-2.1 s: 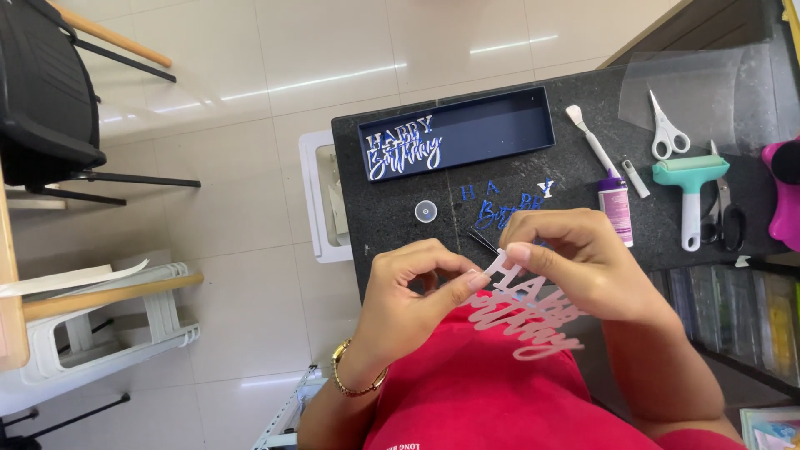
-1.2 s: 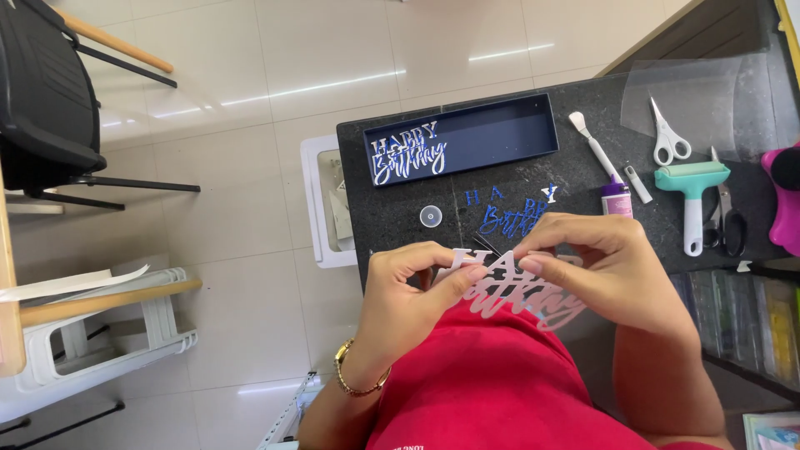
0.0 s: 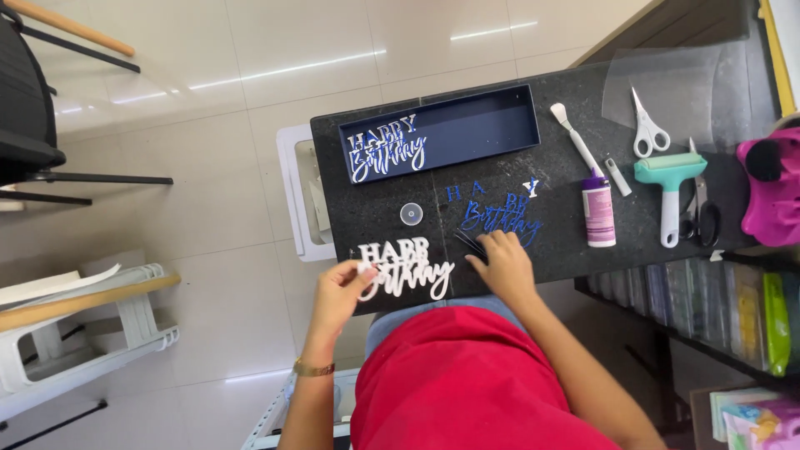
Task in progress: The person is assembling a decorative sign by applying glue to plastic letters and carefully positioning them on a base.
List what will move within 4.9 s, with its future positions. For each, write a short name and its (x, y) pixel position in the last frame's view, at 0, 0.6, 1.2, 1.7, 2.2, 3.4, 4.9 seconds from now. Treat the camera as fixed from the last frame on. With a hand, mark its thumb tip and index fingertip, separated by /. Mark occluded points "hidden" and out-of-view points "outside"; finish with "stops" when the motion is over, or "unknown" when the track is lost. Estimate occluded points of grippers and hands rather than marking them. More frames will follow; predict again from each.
white Happy Birthday cutout base: (402, 269) (430, 250) (444, 256) stops
blue letter H: (452, 193) (452, 193) (444, 186) (447, 210) (460, 218) (462, 234) (504, 211)
purple tweezers: (471, 245) (462, 187) (456, 184) (473, 229) (482, 243) (478, 254) (497, 268)
left hand: (375, 271)/(375, 266) (402, 258)/(388, 237) (429, 224)/(428, 212) (447, 218)/(451, 218) (456, 225)/(462, 219) (463, 238)/(466, 234) (495, 228)/(505, 242)
right hand: (474, 259)/(479, 240) (464, 202)/(463, 183) (461, 200)/(459, 190) (472, 229)/(465, 226) (486, 249)/(465, 245) (483, 263)/(476, 265) (574, 225)/(626, 205)

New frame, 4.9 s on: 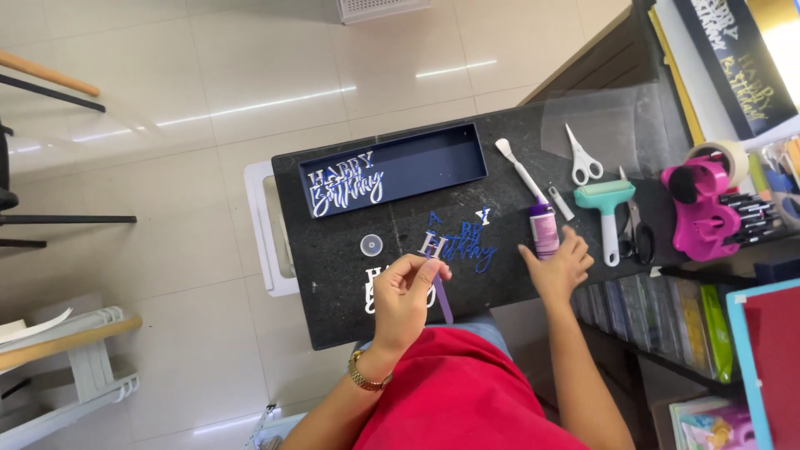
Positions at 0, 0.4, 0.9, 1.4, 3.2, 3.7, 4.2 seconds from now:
blue letter H: (432, 245) (502, 242) (530, 230) (565, 242) stops
purple tweezers: (441, 296) (496, 309) (519, 247) (552, 259) (554, 251) stops
purple and pink glue bottle: (544, 230) (607, 226) (724, 231) (726, 290) hidden hidden (678, 271)
left hand: (437, 259)/(448, 271) (504, 262)/(504, 283) (521, 254)/(528, 250) (551, 266)/(555, 248) (557, 257)/(553, 250) stops
right hand: (523, 250)/(567, 230) (614, 245)/(634, 227) (745, 264)/(737, 193) (722, 334)/(785, 277) unknown

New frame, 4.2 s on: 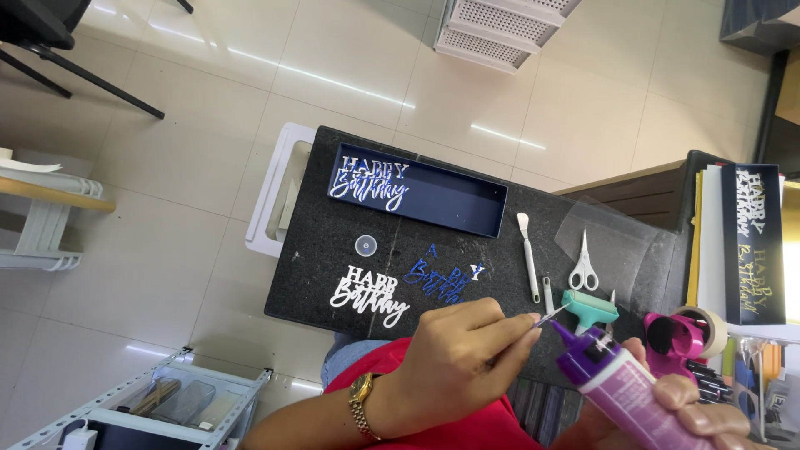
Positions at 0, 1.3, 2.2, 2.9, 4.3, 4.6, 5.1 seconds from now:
purple and pink glue bottle: (631, 396) (609, 398) (642, 398) (666, 405) (659, 405) (671, 407) (665, 412)
left hand: (534, 331)/(537, 323) (522, 331)/(537, 305) (522, 333)/(542, 307) (529, 339)/(549, 315) stops
right hand: outside/(701, 435) outside/(704, 436) outside/(748, 429) outside/(750, 435) (740, 444)/(733, 431) outside/(751, 437) outside

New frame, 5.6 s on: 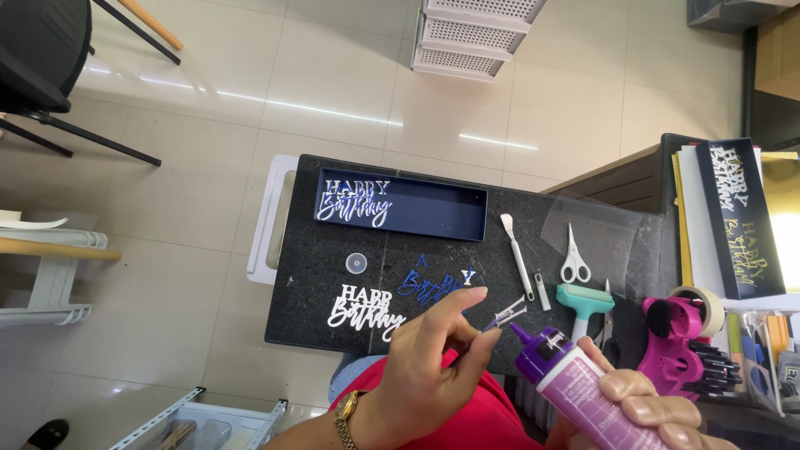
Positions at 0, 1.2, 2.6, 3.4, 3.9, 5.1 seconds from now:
blue letter H: (510, 311) (509, 313) (510, 317) (507, 318) (517, 342) (528, 383)
purple tweezers: (489, 328) (491, 330) (492, 333) (488, 332) (501, 355) (509, 447)
purple and pink glue bottle: (588, 397) (577, 396) (606, 391) (651, 391) (523, 326) (503, 336)
left hand: (492, 334)/(478, 294) (492, 336)/(486, 307) (493, 339)/(489, 311) (488, 341)/(479, 300) (501, 363)/(485, 321) (514, 413)/(518, 367)
right hand: (644, 447)/(663, 426) (612, 427)/(632, 420) (593, 390)/(629, 372) outside/(743, 415) (509, 326)/(514, 309) (596, 448)/(580, 402)

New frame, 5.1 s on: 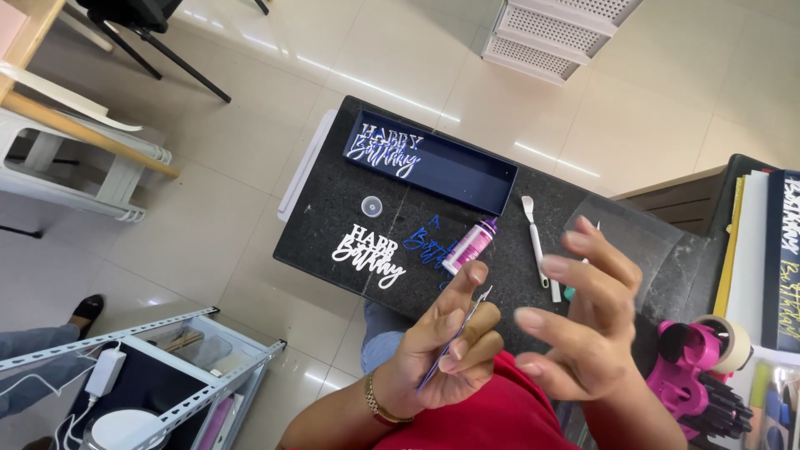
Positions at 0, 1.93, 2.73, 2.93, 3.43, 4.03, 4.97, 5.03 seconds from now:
blue letter H: (481, 297) (377, 257) (447, 305) (416, 292) (356, 267) (385, 253) (382, 246) (383, 246)
purple tweezers: (445, 350) (369, 318) (438, 331) (416, 314) (372, 278) (398, 265) (398, 259) (398, 259)
purple and pink glue bottle: (469, 247) hidden (517, 289) stops
left hand: (458, 318)/(477, 284) (366, 284)/(347, 257) (438, 318)/(452, 271) (392, 302)/(417, 270) (367, 277)/(364, 243) (362, 274)/(374, 251) (368, 250)/(372, 232) (369, 249)/(372, 232)

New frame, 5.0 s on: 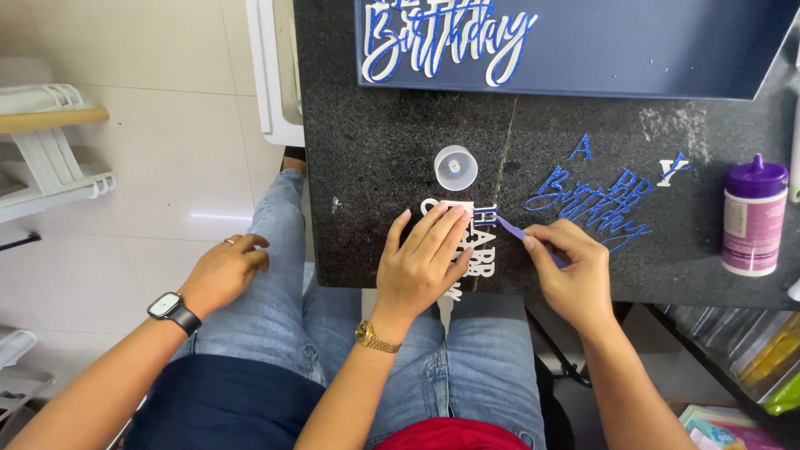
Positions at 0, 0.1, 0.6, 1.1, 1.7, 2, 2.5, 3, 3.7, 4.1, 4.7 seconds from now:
white Happy Birthday cutout base: (465, 247) (466, 248) (465, 249) (465, 249) (463, 250) (464, 251) (465, 252) (468, 250) (471, 253) (472, 250) (480, 269)
purple tweezers: (521, 235) (522, 235) (520, 238) (523, 236) (495, 250) (494, 253) (502, 265) (500, 263) (510, 256) (503, 258) (589, 283)
left hand: (473, 246)/(470, 215) (473, 245)/(471, 215) (470, 245)/(479, 215) (468, 246)/(479, 213) (468, 246)/(476, 213) (467, 247)/(475, 214) (469, 249)/(474, 216) (471, 253)/(481, 226) (466, 253)/(486, 223) (468, 258)/(485, 226) (473, 282)/(463, 234)
right hand: (526, 236)/(523, 233) (526, 236)/(522, 233) (523, 238)/(520, 235) (532, 246)/(528, 237) (498, 232)/(493, 216) (498, 232)/(492, 215) (500, 242)/(492, 231) (501, 243)/(493, 228) (509, 238)/(502, 218) (501, 243)/(495, 222) (576, 270)/(571, 259)

